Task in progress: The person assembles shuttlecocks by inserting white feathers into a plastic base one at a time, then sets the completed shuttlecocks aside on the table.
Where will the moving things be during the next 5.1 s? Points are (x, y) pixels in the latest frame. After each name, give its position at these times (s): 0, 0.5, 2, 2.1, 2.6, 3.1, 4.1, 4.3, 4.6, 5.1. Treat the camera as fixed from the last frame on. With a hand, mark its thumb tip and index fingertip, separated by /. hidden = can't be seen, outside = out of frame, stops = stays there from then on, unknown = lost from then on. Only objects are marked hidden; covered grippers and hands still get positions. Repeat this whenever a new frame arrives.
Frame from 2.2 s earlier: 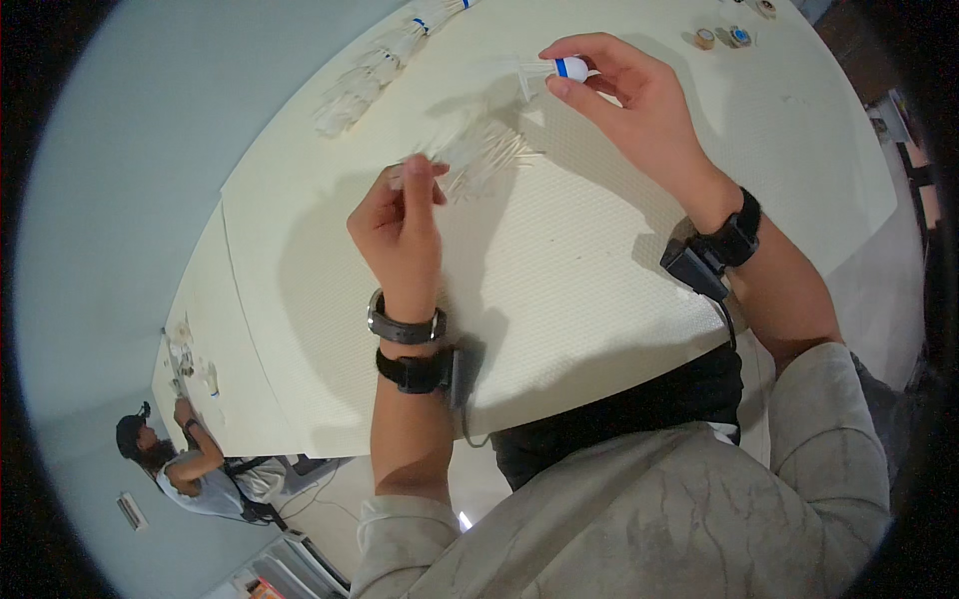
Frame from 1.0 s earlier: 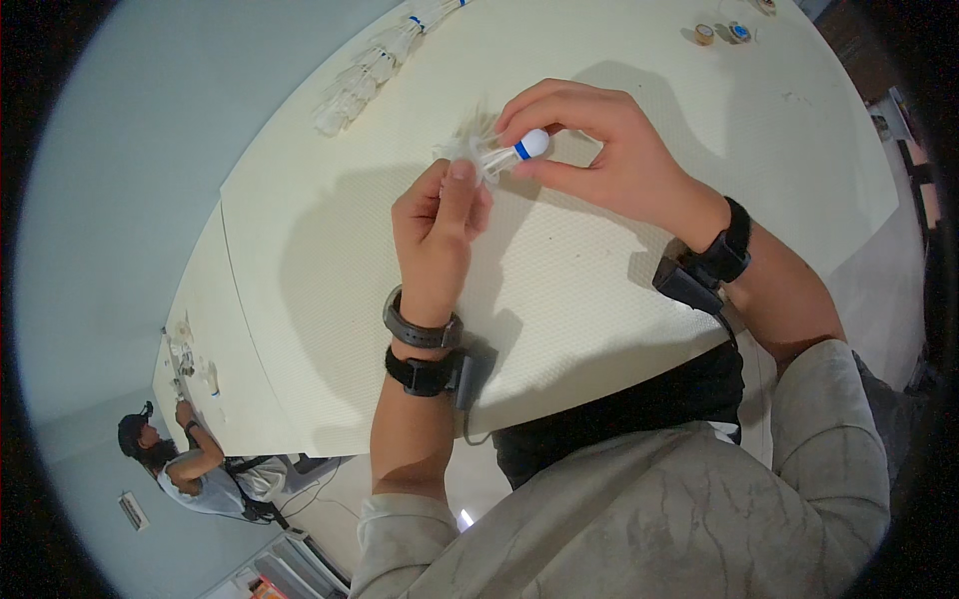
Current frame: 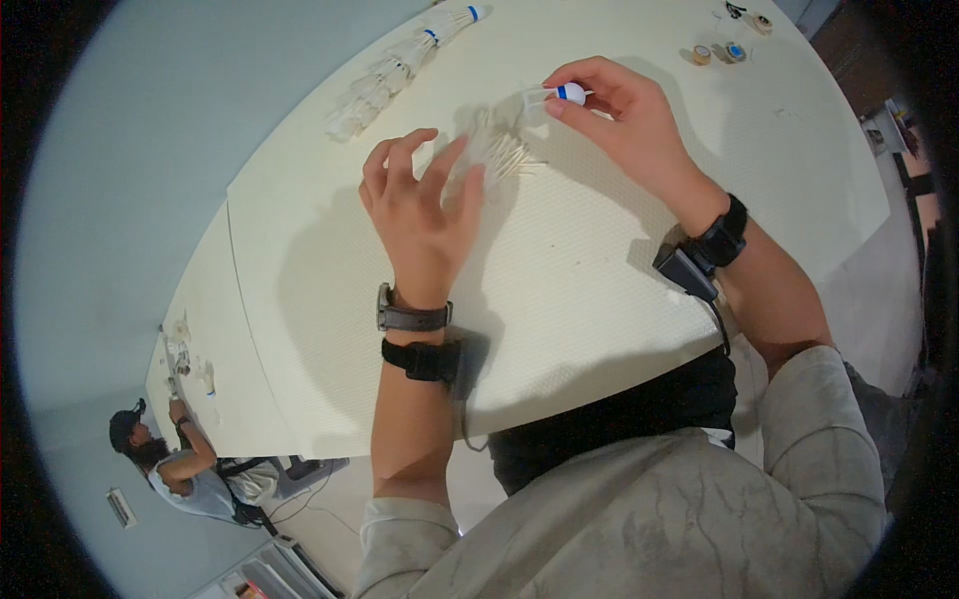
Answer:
white shuttlecock with blue band: (554, 96) (557, 94) (541, 115) (541, 115) (538, 120) (548, 103) outside outside outside outside
white shuttlecock with blue band: (462, 19) (462, 19) (462, 19) (462, 19) (462, 19) (462, 19) (462, 19) (462, 19) (462, 19) (476, 5)
pile of white feathers: (494, 148) (493, 151) (504, 162) (505, 162) (502, 168) (506, 161) (482, 169) stops
left hand: (470, 169)/(459, 150) (498, 171)/(463, 118) (519, 194)/(490, 128) (518, 195)/(489, 128) (517, 194)/(488, 131) (485, 199)/(487, 138) (433, 167)/(435, 153) (437, 171)/(439, 159) stops
right hand: (550, 110)/(547, 90) (553, 103)/(551, 88) (539, 124)/(528, 110) (537, 126)/(530, 109) (537, 125)/(524, 109) (550, 109)/(539, 90) outside outside outside (503, 14)/outside

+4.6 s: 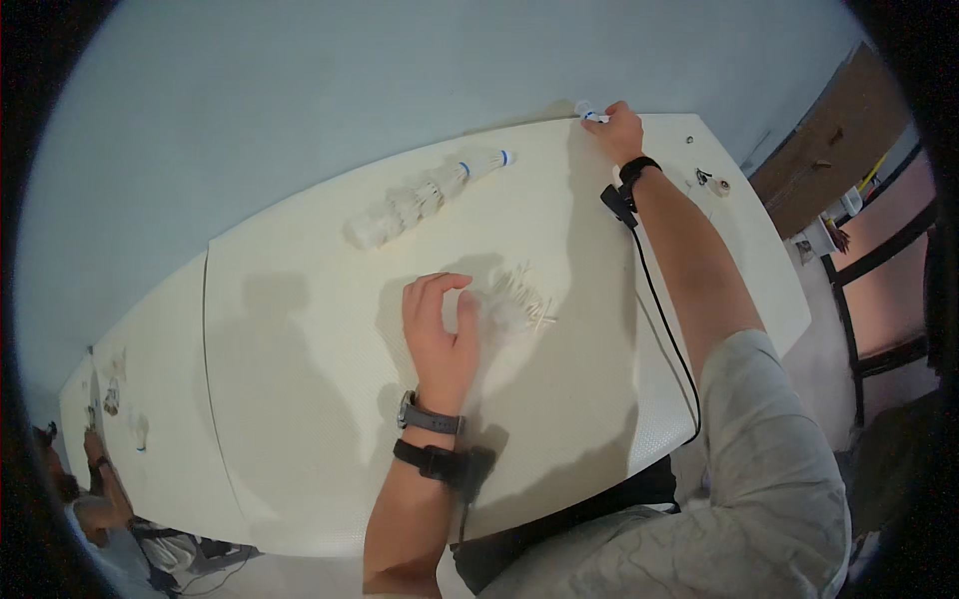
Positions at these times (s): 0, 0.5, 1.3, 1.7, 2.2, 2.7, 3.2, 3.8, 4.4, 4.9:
white shuttlecock with blue band: (493, 160) (507, 145) (528, 291) (525, 291) (555, 271) (555, 275) (584, 254) (545, 287) (540, 296) (568, 276)
left hand: (462, 295)/(465, 285) (461, 291)/(466, 284) (508, 316)/(489, 300) (482, 311)/(483, 310) (451, 291)/(454, 308) (468, 291)/(462, 299) (483, 304)/(476, 287) (501, 313)/(498, 302) (498, 307)/(480, 317) (474, 295)/(462, 305)
right hand: (587, 123)/(607, 113) (516, 155)/(511, 133) (530, 304)/(525, 278) (524, 302)/(523, 284) (552, 271)/(544, 267) (553, 271)/(545, 268) (588, 246)/(574, 244) (541, 291)/(535, 277) (535, 291)/(534, 297) (547, 273)/(549, 293)

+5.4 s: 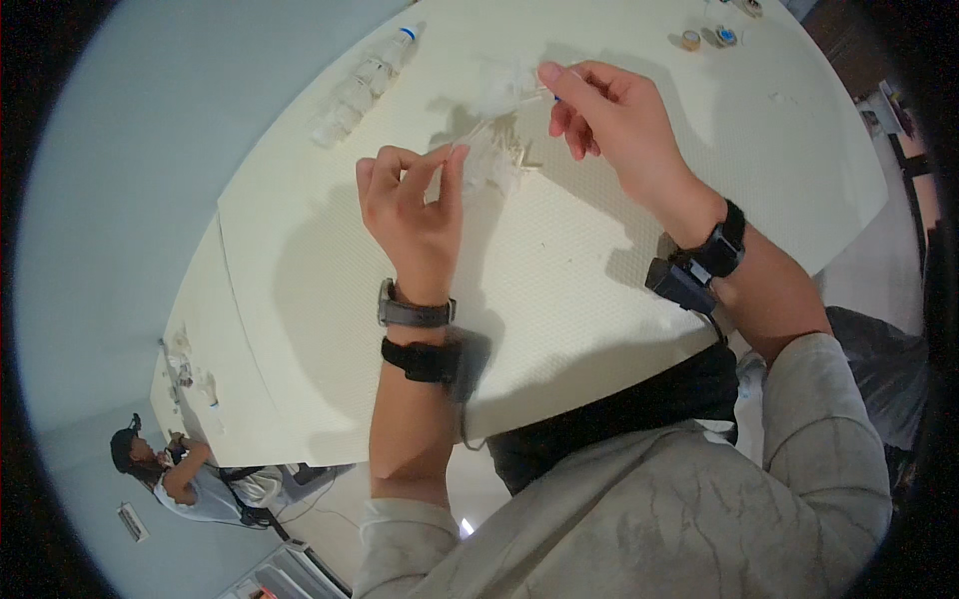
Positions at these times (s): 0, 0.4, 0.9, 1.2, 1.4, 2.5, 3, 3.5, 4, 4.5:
white shuttlecock with blue band: (527, 87) (526, 114) (502, 144) (501, 148) (503, 150) (522, 129) (516, 156) (514, 157) (514, 154) (545, 85)
left hand: (451, 157)/(450, 147) (457, 166)/(448, 152) (473, 181)/(473, 175) (466, 181)/(470, 179) (467, 183)/(470, 186) (451, 171)/(455, 145) (471, 177)/(474, 192) (471, 177)/(471, 186) (468, 179)/(468, 182) (452, 155)/(451, 154)
right hand: (544, 74)/(553, 112) (542, 88)/(550, 130) (518, 163)/(500, 131) (516, 168)/(506, 139) (520, 170)/(506, 139) (530, 140)/(526, 128) (524, 174)/(524, 146) (520, 174)/(525, 149) (524, 170)/(529, 150) (551, 85)/(550, 87)

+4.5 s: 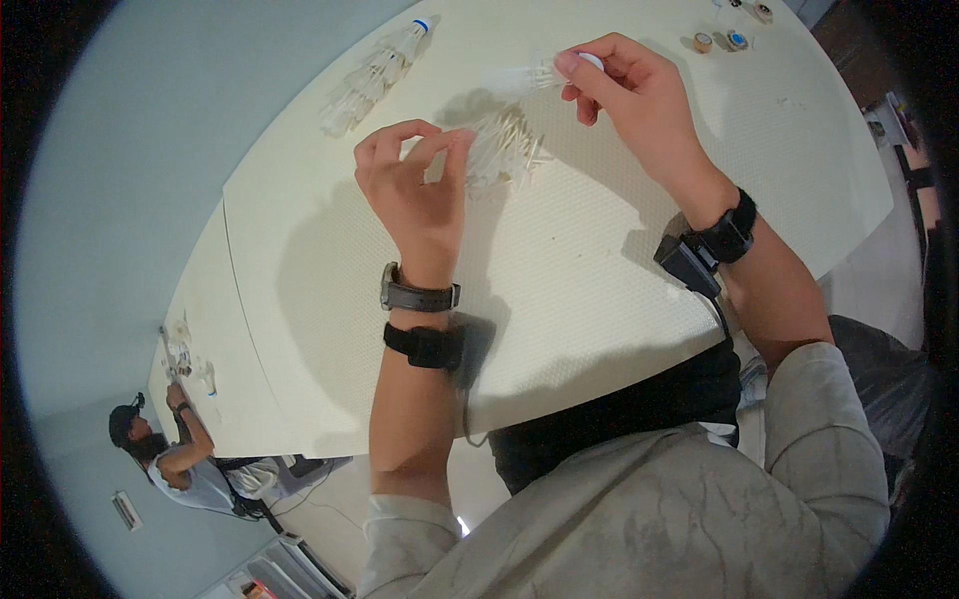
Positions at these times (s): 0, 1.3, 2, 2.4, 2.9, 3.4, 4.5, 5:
white shuttlecock with blue band: (551, 72) (516, 130) (544, 73) (544, 76) (519, 133) (512, 141) (520, 136) (515, 146)
left hand: (458, 140)/(457, 139) (469, 151)/(481, 158) (473, 151)/(473, 138) (487, 170)/(470, 133) (472, 156)/(480, 173) (463, 163)/(472, 185) (444, 145)/(464, 163) (469, 145)/(479, 194)
right hand: (557, 72)/(556, 75) (523, 152)/(517, 122) (551, 74)/(541, 70) (555, 74)/(544, 68) (524, 144)/(517, 126) (531, 160)/(513, 130) (521, 132)/(522, 144) (515, 144)/(521, 157)

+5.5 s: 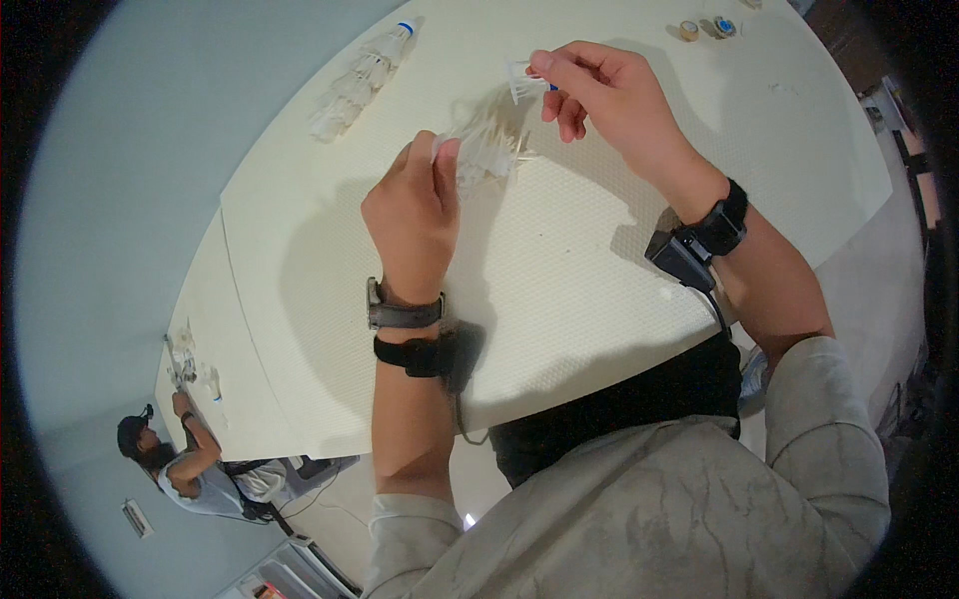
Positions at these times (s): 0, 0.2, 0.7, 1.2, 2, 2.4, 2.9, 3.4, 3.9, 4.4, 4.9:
white shuttlecock with blue band: (533, 78) (535, 68) (593, 36) (655, 29) (654, 18) outside outside outside outside outside outside
white shuttlecock with blue band: (396, 37) (396, 37) (396, 37) (396, 37) (396, 37) (396, 37) (396, 37) (396, 37) (396, 37) (427, 21) (446, 137)
pile of white feathers: (487, 147) (487, 147) (487, 147) (513, 144) (492, 170) stops
left hand: (447, 142)/(437, 155) (468, 134)/(447, 147) (527, 169)/(493, 116) (528, 169)/(489, 108) (413, 146)/(378, 105) (347, 160)/(363, 152) (349, 155)/(368, 149) (358, 154)/(374, 152) (357, 151)/(377, 149) (362, 151)/(377, 145) (396, 151)/(390, 139)
right hand: (538, 64)/(532, 86) (540, 59)/(534, 81) (552, 44)/(540, 67) (548, 44)/(540, 67) (586, 34)/(600, 20) outside outside outside outside (458, 24)/(433, 9) (495, 137)/(485, 89)

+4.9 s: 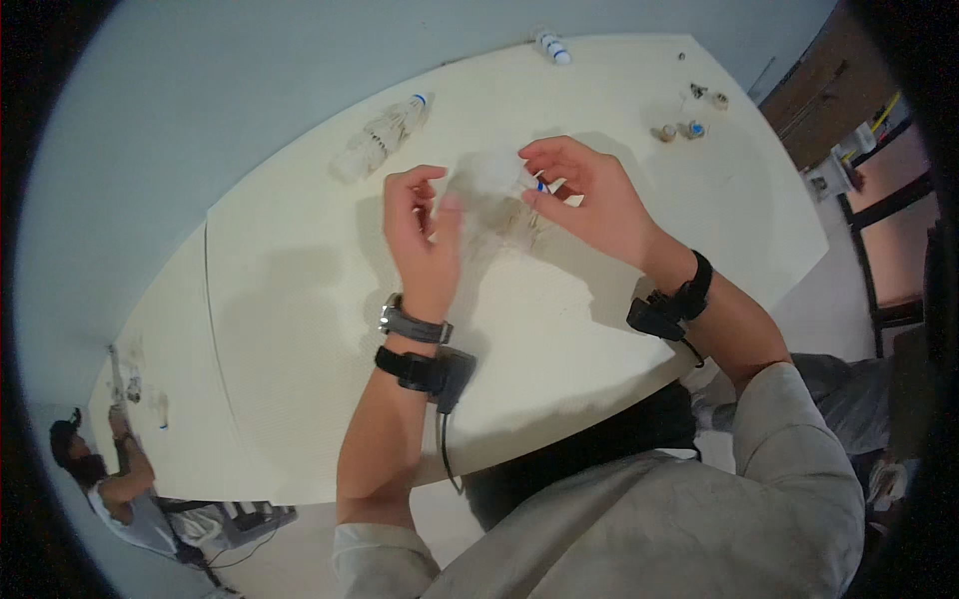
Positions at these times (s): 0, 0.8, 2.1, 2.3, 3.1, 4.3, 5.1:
white shuttlecock with blue band: (517, 183) (538, 189) (561, 161) (543, 195) (551, 186) (550, 195) (574, 157)
left hand: (449, 189)/(442, 178) (490, 212)/(485, 219) (479, 225)/(473, 209) (489, 222)/(484, 209) (474, 225)/(472, 212) (480, 218)/(480, 215) (457, 212)/(453, 220)
right hand: (529, 195)/(524, 155) (540, 207)/(533, 179) (560, 173)/(555, 153) (543, 208)/(540, 185) (555, 181)/(545, 176) (548, 194)/(538, 190) (579, 150)/(565, 147)

